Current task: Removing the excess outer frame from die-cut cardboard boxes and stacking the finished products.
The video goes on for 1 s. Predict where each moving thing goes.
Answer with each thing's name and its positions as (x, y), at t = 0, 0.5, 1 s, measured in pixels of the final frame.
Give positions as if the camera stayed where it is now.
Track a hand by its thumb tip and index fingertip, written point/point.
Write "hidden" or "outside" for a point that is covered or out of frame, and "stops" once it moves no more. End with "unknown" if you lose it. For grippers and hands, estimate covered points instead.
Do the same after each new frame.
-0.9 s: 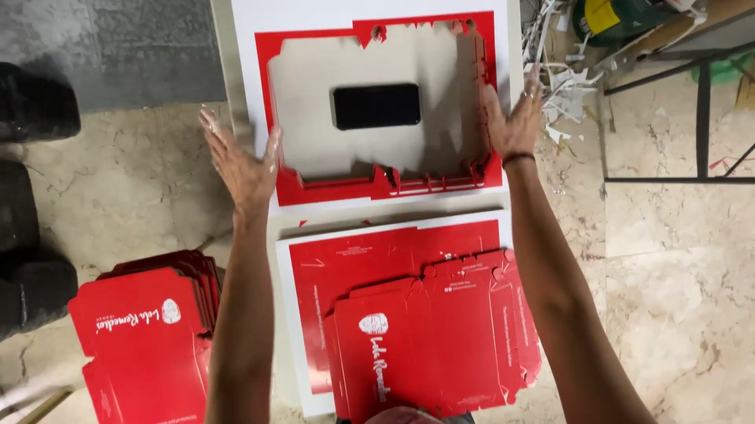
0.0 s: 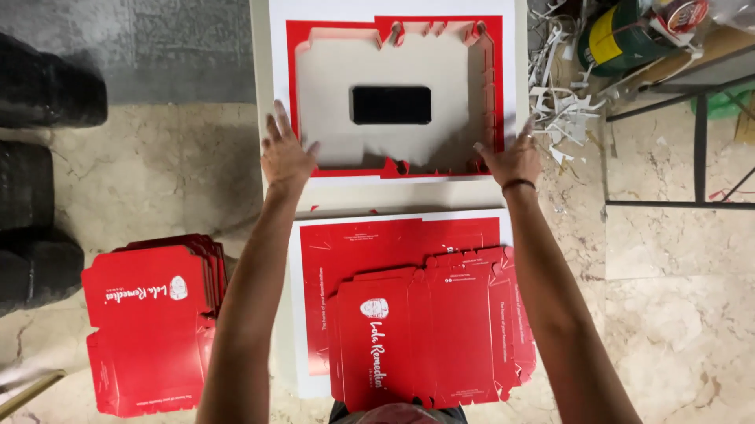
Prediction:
left hand: (318, 149)/(284, 107) (296, 186)/(234, 156) (380, 337)/(337, 318)
right hand: (477, 151)/(517, 127) (511, 169)/(547, 151) (515, 300)/(525, 288)

